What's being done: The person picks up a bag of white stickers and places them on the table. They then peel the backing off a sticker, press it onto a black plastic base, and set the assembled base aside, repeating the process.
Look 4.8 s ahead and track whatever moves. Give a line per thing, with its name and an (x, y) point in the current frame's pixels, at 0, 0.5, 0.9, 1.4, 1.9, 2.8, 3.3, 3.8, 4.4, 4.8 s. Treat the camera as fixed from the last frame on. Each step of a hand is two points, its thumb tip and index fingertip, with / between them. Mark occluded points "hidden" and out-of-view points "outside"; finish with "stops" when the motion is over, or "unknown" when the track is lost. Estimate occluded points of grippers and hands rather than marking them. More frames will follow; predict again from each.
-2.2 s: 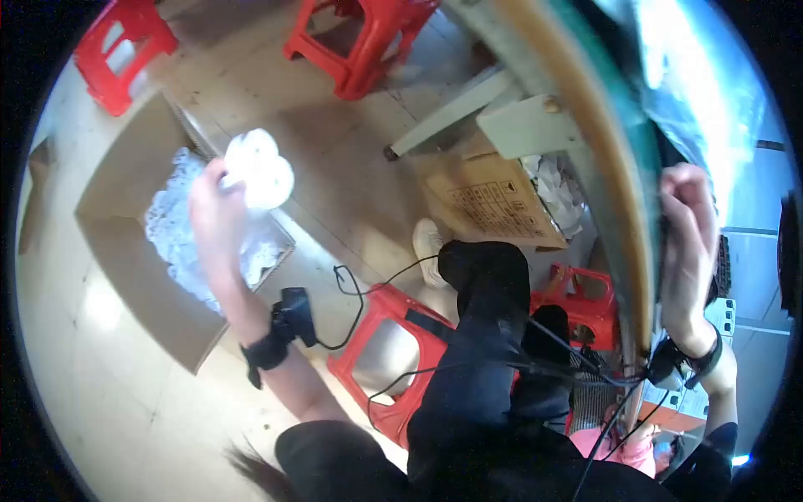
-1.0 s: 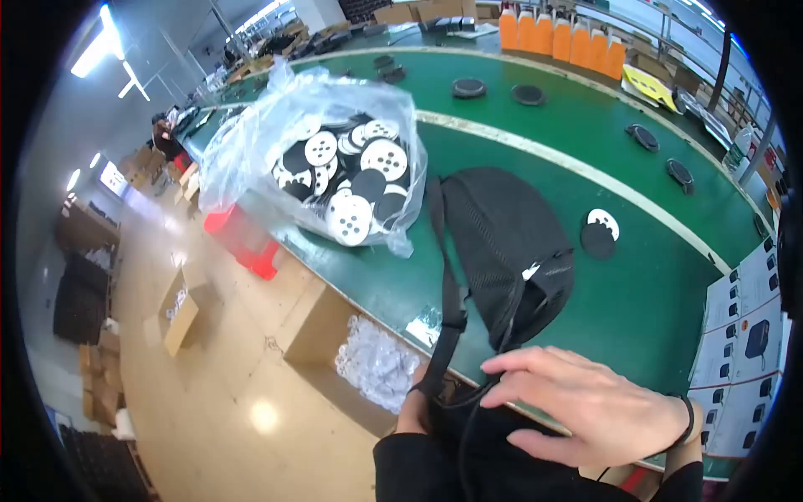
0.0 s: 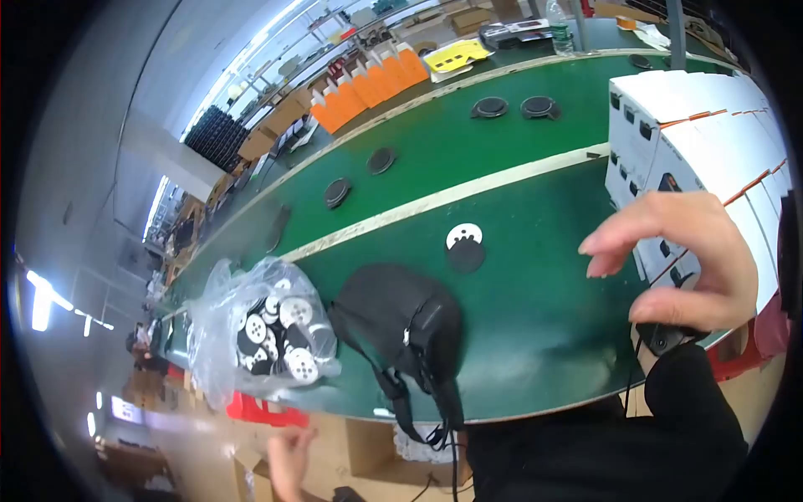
round black plastic base: (336, 192) (336, 192) (354, 188) (515, 269) (528, 277) stops
round black adhesive pad: (465, 256) (465, 256) (465, 256) (465, 256) (450, 253) (426, 264) (452, 259) (453, 263) stops
white sticker backing with holes: hidden hidden hidden hidden hidden (426, 271) (465, 243) (465, 249) (458, 250) (461, 255)
left hand: (310, 433)/(308, 436) (349, 172)/(324, 159) (349, 188)/(342, 185) (479, 286)/(483, 254) (494, 317)/(481, 263) (401, 294)/(412, 241) (433, 304)/(417, 246) (426, 299)/(397, 251) (429, 298)/(404, 244) (436, 295)/(413, 240)
right hand: (630, 324)/(602, 245) (568, 233)/(564, 177) (518, 192)/(518, 168) (531, 190)/(539, 183) (466, 273)/(460, 236) (448, 300)/(453, 271) (452, 277)/(467, 277) (462, 286)/(477, 292) (457, 285)/(470, 290) (461, 292)/(480, 301)

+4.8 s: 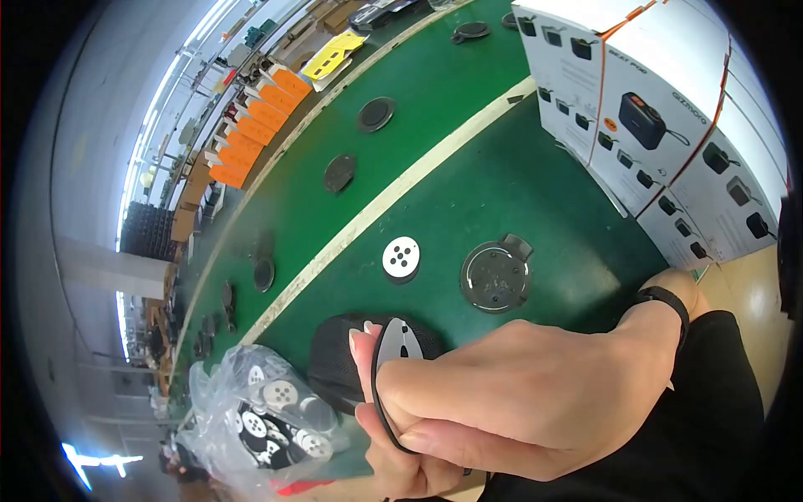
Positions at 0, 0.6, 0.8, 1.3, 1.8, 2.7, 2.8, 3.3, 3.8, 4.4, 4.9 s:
round black plastic base: (494, 276) (494, 276) (494, 276) (494, 276) (494, 276) (494, 276) (494, 276) (494, 276) (494, 276) (542, 260) (500, 321)
round black adhesive pad: (393, 370) (397, 372) (388, 371) (378, 353) (378, 360) (325, 354) (332, 356) (447, 360) (569, 365) (637, 239) (615, 322)
white sticker backing with holes: (399, 344) (404, 336) (397, 334) (399, 314) (382, 323) hidden hidden hidden (559, 189) stops
left hand: (389, 408)/(333, 332) (407, 417)/(345, 334) (423, 437)/(353, 352) (383, 409)/(346, 342) (402, 447)/(329, 362) (316, 333)/(321, 337) (318, 333)/(323, 336) (391, 347)/(406, 356) (555, 339)/(561, 346) (506, 309)/(491, 235) (464, 329)/(466, 307)
right hand: (414, 435)/(447, 426) (432, 423)/(450, 420) (428, 420)/(444, 418) (400, 401)/(423, 390) (404, 424)/(443, 402) (565, 118)/(563, 129) (564, 147)/(569, 138) (535, 249)/(534, 245) (568, 356)/(563, 333) (650, 257)/(656, 231) (627, 313)/(622, 286)

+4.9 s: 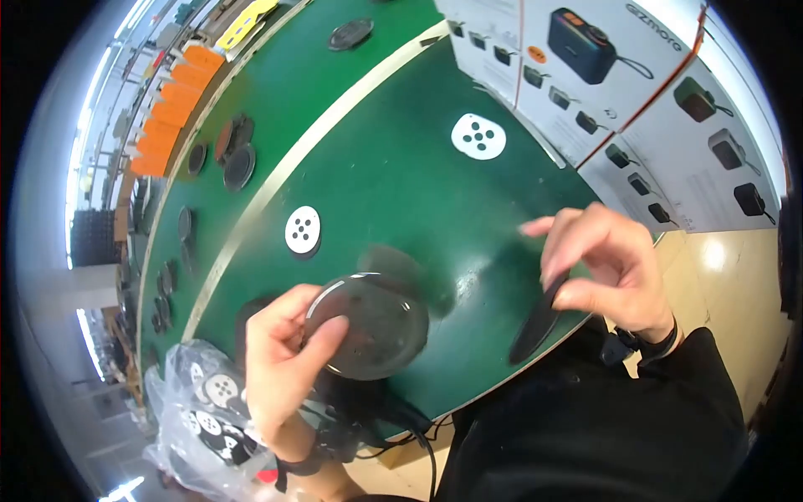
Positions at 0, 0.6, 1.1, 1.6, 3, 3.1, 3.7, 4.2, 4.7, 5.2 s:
round black plastic base: (366, 326) (352, 334) (362, 429) (372, 445) (325, 382) (316, 385) (264, 415) (291, 448) (303, 305) (308, 19)
round black adhesive pad: (537, 321) (340, 463) (391, 497) outside (346, 410) (339, 410) (296, 426) (312, 457) (297, 311) (307, 18)
left hand: (346, 324)/(346, 297) (336, 428)/(298, 296) (336, 416)/(323, 330) (333, 364)/(411, 339) (364, 409)/(307, 347) (363, 407)/(305, 346) (345, 410)/(286, 337) (341, 390)/(279, 326) (284, 339)/(218, 290) (281, 403)/(231, 357)
right hand: (558, 305)/(548, 270) (427, 400)/(420, 414) (484, 451)/outside (446, 459)/(452, 458) (452, 388)/(467, 391) (442, 389)/(464, 392) (419, 371)/(423, 372) (380, 366)/(379, 338) (335, 255)/(396, 273) (298, 133)/(303, 129)

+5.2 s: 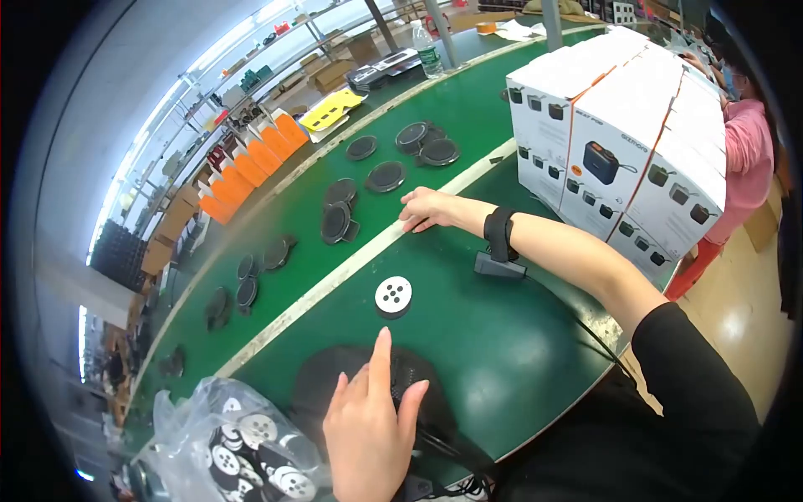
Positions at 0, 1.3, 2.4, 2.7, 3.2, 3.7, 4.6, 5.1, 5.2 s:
white sticker backing with holes: (534, 230) (534, 230) (512, 244) (514, 247) (517, 253) (520, 259) stops
round black adhesive pad: (393, 294) (393, 294) (393, 294) (393, 294) (369, 321) (376, 347) (390, 350) (437, 375) (435, 378)
white sticker backing with holes: (393, 294) (393, 294) (393, 294) (393, 294) (369, 321) (388, 321) (394, 329) (443, 351) (441, 354)
round black plastic base: hidden (339, 187) (475, 304) stops
round black plastic base: hidden (339, 196) (468, 311) stops
left hand: (418, 385)/(386, 337) (419, 393)/(380, 337) (492, 397)/(479, 345) (471, 401)/(448, 348) (370, 366)/(306, 326) (358, 402)/(337, 354) (397, 432)/(365, 368) (425, 450)/(415, 381) (429, 453)/(409, 385)
right hand: (400, 215)/(401, 214) (341, 189)/(350, 179) (532, 249)/(529, 237) (451, 270)/(438, 247) (374, 306)/(378, 292) (388, 380)/(395, 374) (415, 392)/(420, 389) (466, 421)/(479, 411) (464, 426)/(478, 417)

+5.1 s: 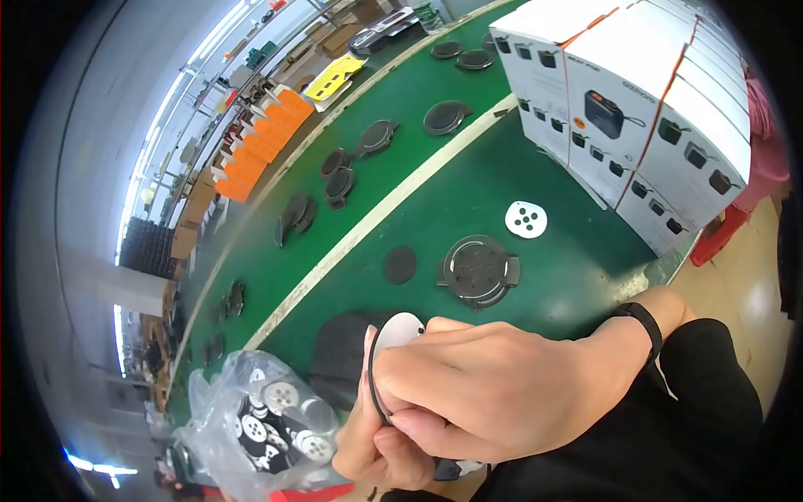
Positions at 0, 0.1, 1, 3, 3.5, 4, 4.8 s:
round black adhesive pad: (391, 358) (389, 361) (384, 334) (398, 313) (395, 331) (388, 316) (397, 325)
white sticker backing with holes: (399, 334) (396, 337) (393, 314) (393, 310) (408, 318) (398, 308) (406, 312)
left hand: (370, 430)/(373, 361) (373, 434)/(369, 364) (377, 400)/(368, 342) (408, 387)/(398, 350) (386, 394)/(377, 324) (387, 376)/(390, 312) (410, 378)/(393, 317)
right hand: (404, 409)/(414, 403) (400, 415)/(410, 409) (401, 375)/(410, 367) (424, 411)/(428, 387) (393, 382)/(402, 377) (400, 367)/(407, 357) (409, 370)/(411, 363)

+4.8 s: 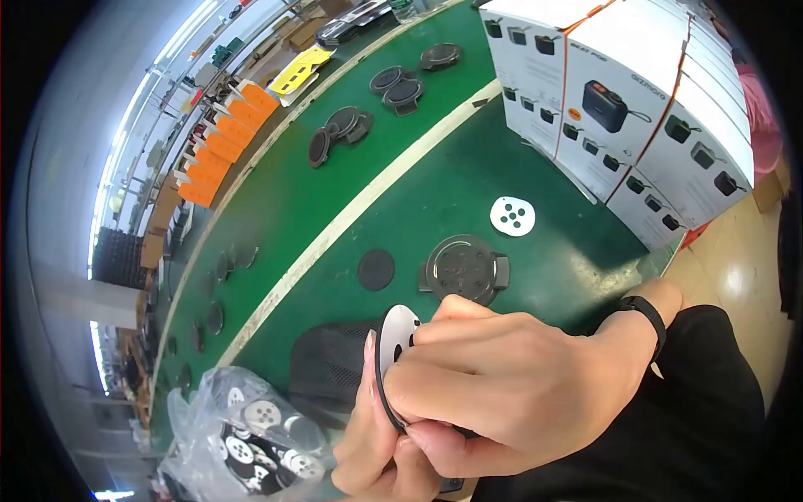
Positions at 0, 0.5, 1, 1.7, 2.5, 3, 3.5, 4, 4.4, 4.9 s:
round black adhesive pad: (394, 361) (437, 331) (527, 343) (592, 239) (550, 426) (511, 419) (595, 424) (591, 445) (561, 424) (485, 397)
white sticker backing with holes: (398, 336) (519, 333) (534, 325) stops
round black plastic base: (463, 269) (463, 269) (463, 269) (470, 269) (475, 327) (472, 325) (502, 414) (511, 416) (498, 409) (484, 360)
left hand: (415, 419)/(387, 351) (384, 330)/(386, 312) (496, 335)/(503, 324) (468, 299)/(460, 210) (486, 390)/(370, 273) (437, 383)/(406, 326) (433, 449)/(428, 394) (452, 451)/(485, 338) (455, 416)/(456, 352) (459, 405)/(411, 368)
right hand: (419, 421)/(423, 416) (569, 337)/(588, 326) (544, 325)/(515, 312) (614, 237)/(620, 218) (573, 390)/(572, 387) (541, 384)/(537, 380) (552, 405)/(554, 399) (556, 450)/(555, 420) (549, 415)/(535, 408) (517, 403)/(540, 385)

